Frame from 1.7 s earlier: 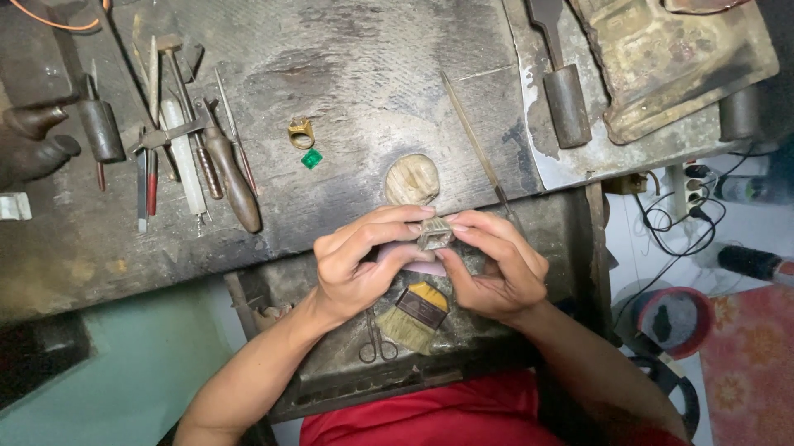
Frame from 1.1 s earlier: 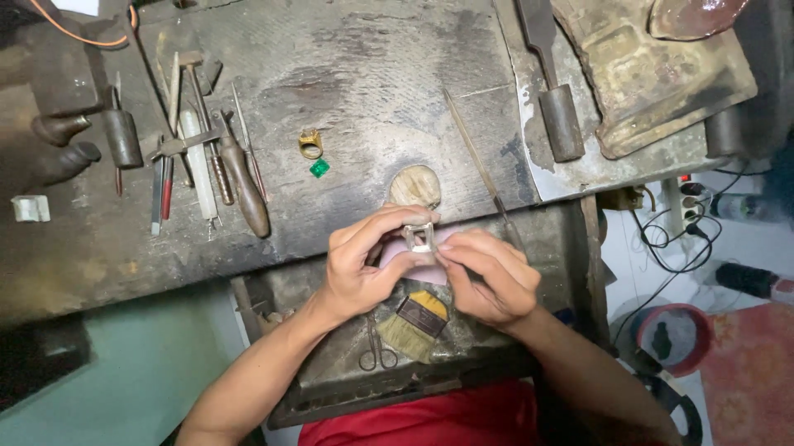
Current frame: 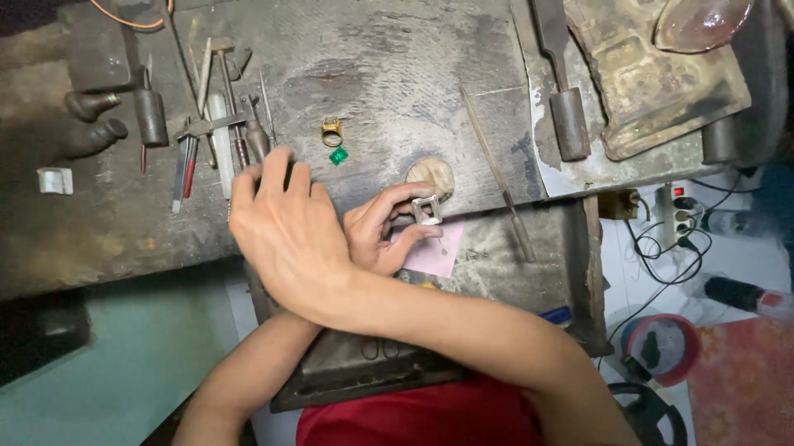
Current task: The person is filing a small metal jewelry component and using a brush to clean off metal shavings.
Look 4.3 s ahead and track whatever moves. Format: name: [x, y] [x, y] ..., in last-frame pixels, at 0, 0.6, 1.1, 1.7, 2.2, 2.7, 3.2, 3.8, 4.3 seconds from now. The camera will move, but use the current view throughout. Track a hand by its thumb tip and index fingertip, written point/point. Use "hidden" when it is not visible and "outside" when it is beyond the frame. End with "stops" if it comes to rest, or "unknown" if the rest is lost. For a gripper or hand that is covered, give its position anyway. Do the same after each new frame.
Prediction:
silver square-top ring: [426, 209] [423, 200] [411, 195] [410, 194] [411, 195] [417, 184] [418, 186] [416, 187] [411, 186]
small metal hammer: [232, 105] [232, 105] [223, 99] [227, 92] [427, 112] [472, 226] [498, 223] [491, 226] [480, 225]
jeweler's saw with wooden handle: [254, 126] [274, 96] [305, 86] stops
left hand: [439, 226]/[426, 188] [432, 220]/[424, 181] [428, 226]/[415, 174] [414, 204]/[410, 164] [423, 210]/[407, 174] [432, 188]/[417, 167] [430, 189]/[416, 170] [426, 192]/[413, 172] [423, 194]/[410, 175]
right hand: [267, 194]/[269, 174] [269, 146]/[258, 131] [234, 149]/[229, 133] [236, 136]/[225, 42] [444, 161]/[440, 111] [478, 245]/[461, 233] [497, 245]/[482, 231] [489, 247]/[471, 234] [488, 245]/[471, 233]

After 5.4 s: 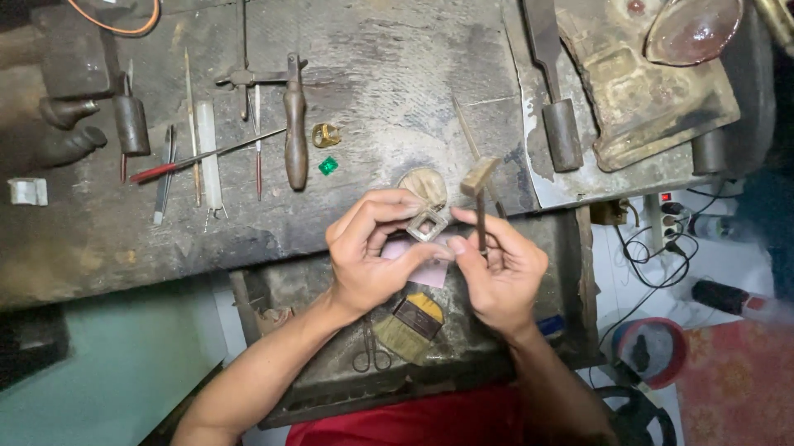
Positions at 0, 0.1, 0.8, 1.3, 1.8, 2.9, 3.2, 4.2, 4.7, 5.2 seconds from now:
silver square-top ring: [427, 225] [428, 230] [422, 233] [419, 229] [413, 232] [393, 200] [445, 170] [445, 174] stops
small metal hammer: [480, 217] [471, 221] [468, 228] [469, 232] [462, 232] [469, 78] [525, 150] [504, 213] [505, 212] [522, 144]
left hand: [440, 245]/[412, 209] [440, 253]/[414, 213] [436, 257]/[421, 224] [436, 254]/[408, 205] [434, 247]/[402, 209] [422, 217]/[398, 181] [461, 180]/[462, 150] [457, 185]/[449, 157] [456, 185]/[450, 158] [461, 189]/[443, 156]
right hand: [454, 240]/[459, 215] [442, 241]/[451, 218] [436, 241]/[446, 224] [438, 236]/[447, 225] [432, 235]/[440, 220] [473, 92]/[474, 88] [527, 177]/[521, 154] [514, 230]/[511, 206] [517, 229]/[509, 204] [542, 156]/[534, 144]

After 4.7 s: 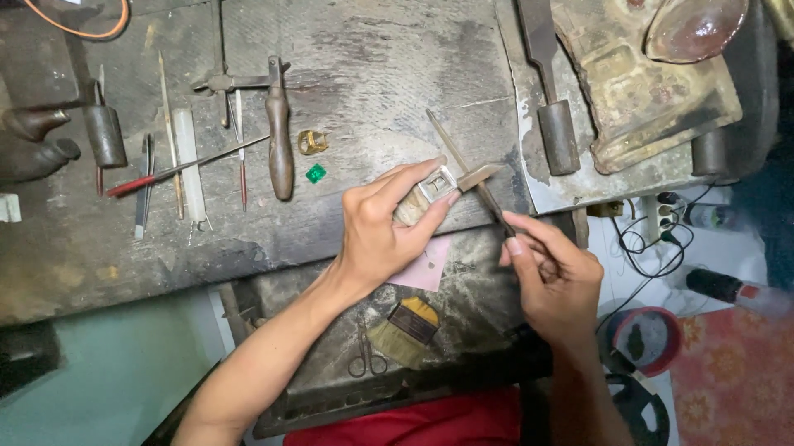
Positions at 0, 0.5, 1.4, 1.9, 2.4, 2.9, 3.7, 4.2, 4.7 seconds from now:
silver square-top ring: [437, 186] [433, 192] [387, 267] [385, 273] [389, 262] [395, 269] [442, 188] [444, 184] [447, 183]
small metal hammer: [500, 217] [516, 148] [480, 120] stops
yellow-handled flat brush: [406, 330] [406, 330] [401, 340] [449, 269] [456, 287] [437, 312] stops
long tapered metal file: [475, 186] [475, 186] [475, 186] [475, 186] [475, 186] [475, 186] [479, 223] stops
left hand: [448, 196]/[441, 168] [453, 201]/[434, 168] [428, 290]/[383, 253] [398, 284]/[391, 252] [386, 275]/[393, 246] [389, 278]/[406, 248] [446, 202]/[446, 172] [451, 199]/[456, 180] [451, 196]/[455, 183]
right hand: [512, 239]/[504, 213] [537, 165]/[529, 152] [405, 359]/[412, 325] [464, 285]/[479, 257] [451, 303]/[471, 273] [468, 288]/[476, 291] [498, 266]/[502, 246] [501, 264]/[490, 255] [504, 256]/[491, 250]

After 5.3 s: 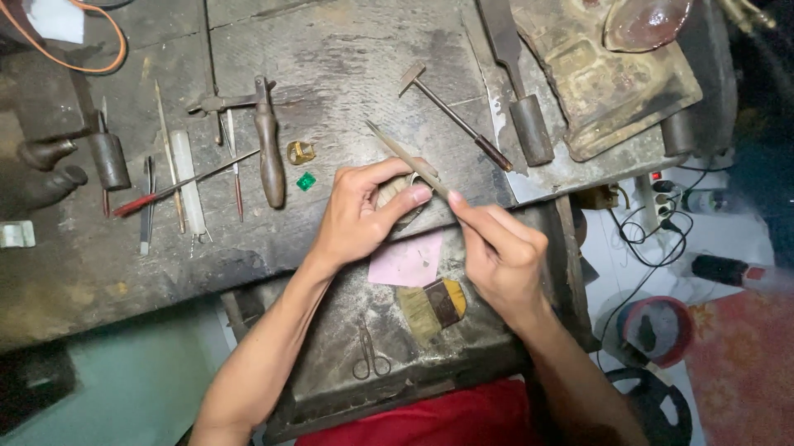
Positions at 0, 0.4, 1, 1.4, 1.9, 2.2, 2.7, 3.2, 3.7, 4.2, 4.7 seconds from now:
long tapered metal file: [437, 186] [453, 205] [432, 170] [437, 176] [435, 170] [459, 206] [448, 196] [432, 176] [423, 172] [431, 178] [456, 232]
left hand: [430, 191]/[435, 171] [429, 190]/[433, 172] [427, 195]/[424, 176] [427, 193]/[434, 174] [429, 191]/[437, 175] [433, 188]/[441, 167] [420, 201]/[432, 167] [419, 200]/[434, 172] stops
right hand: [465, 211]/[446, 205] [478, 226]/[459, 219] [462, 197]/[444, 192] [466, 199]/[447, 199] [466, 195]/[445, 194] [485, 226]/[468, 224] [475, 219]/[459, 214] [465, 205]/[447, 198] [458, 201]/[439, 194] [460, 210]/[444, 198] [478, 255]/[463, 248]

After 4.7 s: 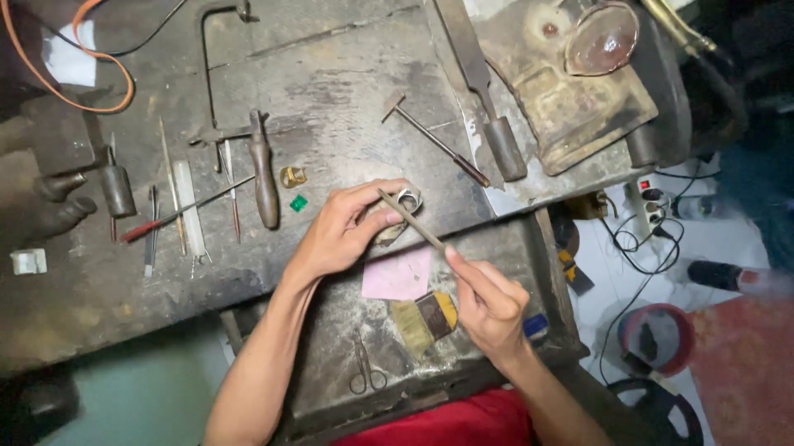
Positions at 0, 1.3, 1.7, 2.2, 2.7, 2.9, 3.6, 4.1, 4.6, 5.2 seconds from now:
long tapered metal file: [437, 244] [441, 249] [432, 237] [442, 254] [444, 254] [412, 204] [437, 249] [439, 247] [443, 246] [439, 229]
right hand: [461, 265]/[445, 260] [459, 274]/[447, 264] [452, 260]/[441, 248] [459, 274]/[447, 265] [461, 275]/[449, 263] [440, 227]/[425, 221] [453, 270]/[441, 261] [456, 267]/[443, 259] [458, 264]/[447, 258] [457, 248]/[446, 243]

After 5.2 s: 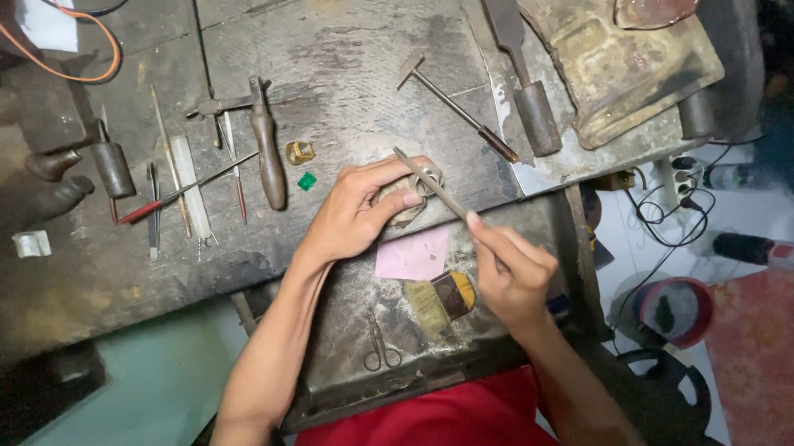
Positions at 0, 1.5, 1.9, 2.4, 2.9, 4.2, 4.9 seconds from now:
long tapered metal file: [458, 209] [458, 229] [456, 231] [462, 239] [463, 220] [441, 186] [445, 189]
right hand: [477, 230]/[465, 225] [479, 250]/[465, 241] [473, 252]/[462, 243] [479, 257]/[466, 246] [480, 242]/[469, 234] [470, 214]/[456, 206] [473, 211]/[457, 205]

